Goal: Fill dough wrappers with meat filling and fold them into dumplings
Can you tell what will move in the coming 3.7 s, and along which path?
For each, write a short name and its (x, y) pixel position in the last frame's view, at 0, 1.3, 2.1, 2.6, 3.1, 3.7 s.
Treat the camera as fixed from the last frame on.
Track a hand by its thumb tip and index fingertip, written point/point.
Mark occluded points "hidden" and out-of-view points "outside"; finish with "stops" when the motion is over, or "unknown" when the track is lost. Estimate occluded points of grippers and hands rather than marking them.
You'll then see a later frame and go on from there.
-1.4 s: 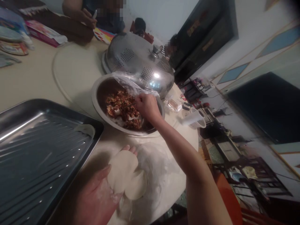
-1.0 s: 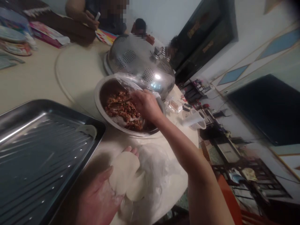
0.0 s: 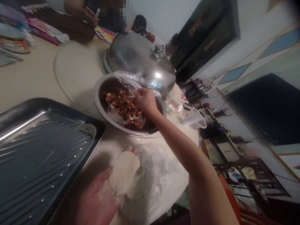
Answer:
round dough wrapper: (124, 172) (125, 164) (125, 165) (125, 165) (127, 166) (129, 166)
long metal spoon: hidden (150, 168) (157, 187) (157, 183) (156, 192) (158, 176)
left hand: (112, 165)/(119, 148) (116, 152)/(130, 145) unknown

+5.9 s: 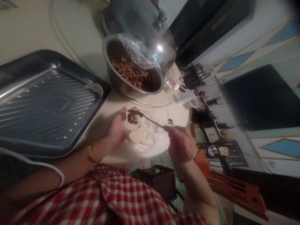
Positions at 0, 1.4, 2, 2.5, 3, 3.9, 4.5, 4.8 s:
round dough wrapper: (133, 120) (131, 119) (132, 121) (129, 122) (130, 124) (130, 122) (131, 119) (134, 126)
long metal spoon: (150, 120) (154, 129) (158, 121) (156, 79) (151, 79) (156, 77) (156, 82) (155, 84)
left hand: (127, 109)/(135, 106) (126, 109)/(137, 106) (128, 109)/(139, 108) (125, 114)/(133, 109) (123, 115)/(133, 111) (123, 114)/(133, 108) (124, 109)/(135, 105) (131, 117)/(138, 111)
right hand: (169, 134)/(163, 131) (174, 136)/(171, 136) (182, 127)/(180, 126) (166, 76)/(163, 77) (157, 75)/(154, 77) (169, 72)/(166, 74) (166, 82)/(163, 79) (186, 123)/(182, 119)

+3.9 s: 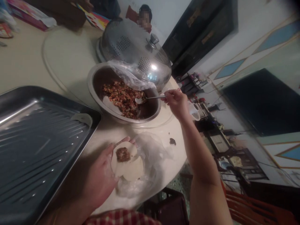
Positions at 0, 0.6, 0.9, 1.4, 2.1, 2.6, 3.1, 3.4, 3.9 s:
round dough wrapper: (124, 158) (125, 154) (129, 164) (137, 176) (132, 177) (134, 171) (135, 173) (139, 178) (138, 183)
long metal spoon: (153, 97) (152, 103) stops
left hand: (115, 147)/(128, 139) (116, 143)/(129, 135) (124, 154)/(134, 141) (129, 161)/(147, 156) (123, 159)/(141, 151) (120, 156)/(139, 150) (121, 156)/(141, 150) (128, 159)/(146, 156) (132, 162)/(149, 156)
right hand: (165, 94)/(163, 95) (163, 106)/(160, 102) (192, 150)/(186, 143) (176, 149)/(171, 148) (141, 192)/(142, 168) (126, 221)/(128, 191) (176, 162)/(171, 152) (175, 154)/(169, 151) (141, 184)/(139, 165)

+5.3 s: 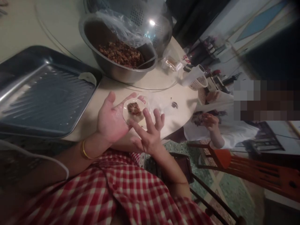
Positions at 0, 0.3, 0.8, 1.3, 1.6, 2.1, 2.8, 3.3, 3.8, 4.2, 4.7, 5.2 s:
round dough wrapper: (134, 111) (134, 110) (128, 110) (140, 104) (141, 105) (138, 106) (146, 113) (148, 119) (143, 126) (147, 124) stops
left hand: (113, 92)/(135, 94) (111, 92)/(134, 93) (111, 90)/(133, 92) (128, 87)/(144, 87) (125, 82)/(144, 86) (121, 86)/(139, 89) (138, 97)/(149, 99) (146, 107)/(154, 102) (149, 121)/(154, 108) (154, 115)/(157, 109) (153, 114)/(156, 104) (152, 111)/(154, 104)
right hand: (127, 140)/(129, 122) (142, 140)/(137, 125) (172, 137)/(157, 116) (207, 126)/(200, 113) (151, 133)/(152, 117) (147, 126)/(139, 117) (152, 126)/(150, 125) (152, 129)/(148, 130) (147, 132)/(143, 132) (153, 126)/(152, 124) (153, 123)/(156, 115) (153, 123)/(150, 119)

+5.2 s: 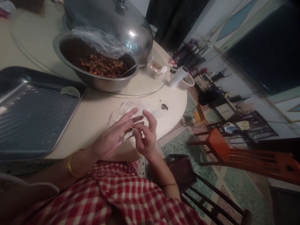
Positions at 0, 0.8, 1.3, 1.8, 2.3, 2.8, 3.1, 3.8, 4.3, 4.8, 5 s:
round dough wrapper: (130, 131) (127, 129) (131, 133) (129, 132) (128, 132) (122, 131) (121, 132) (121, 130) (121, 131) (116, 130) (116, 130)
left hand: (133, 118)/(138, 110) (120, 110)/(117, 119) (109, 135)/(112, 127) (112, 132)/(115, 129) (124, 133)/(126, 134) (121, 130)/(121, 130) (120, 128)/(120, 130) (117, 129)/(120, 132) (114, 130)/(115, 132) (112, 130)/(113, 134) (111, 130)/(113, 133)
right hand: (137, 129)/(133, 126) (141, 129)/(137, 125) (148, 131)/(145, 128) (142, 134)/(139, 131) (135, 132)/(130, 131) (128, 132)/(124, 130) (125, 135)/(121, 131) (122, 132)/(120, 126) (126, 133)/(123, 126) (120, 134)/(115, 127) (119, 134)/(114, 128)

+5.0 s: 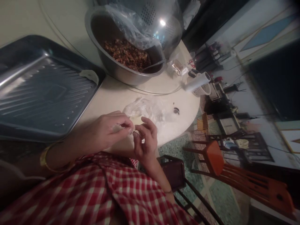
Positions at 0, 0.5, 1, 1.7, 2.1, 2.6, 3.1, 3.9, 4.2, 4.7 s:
left hand: (130, 128)/(130, 132) (130, 130)/(132, 127) (130, 129)/(128, 132) (129, 130)/(127, 129) (131, 129)/(135, 129) (135, 125)/(133, 117) (139, 133)/(137, 131) (140, 129)/(139, 130) (141, 132)/(143, 125) (140, 134)/(144, 125)
right hand: (136, 133)/(134, 128) (137, 133)/(134, 129) (139, 131)/(136, 127) (139, 131)/(136, 124) (139, 137)/(141, 121) (143, 137)/(147, 123) (147, 129)/(146, 132) (141, 135)/(143, 132) stops

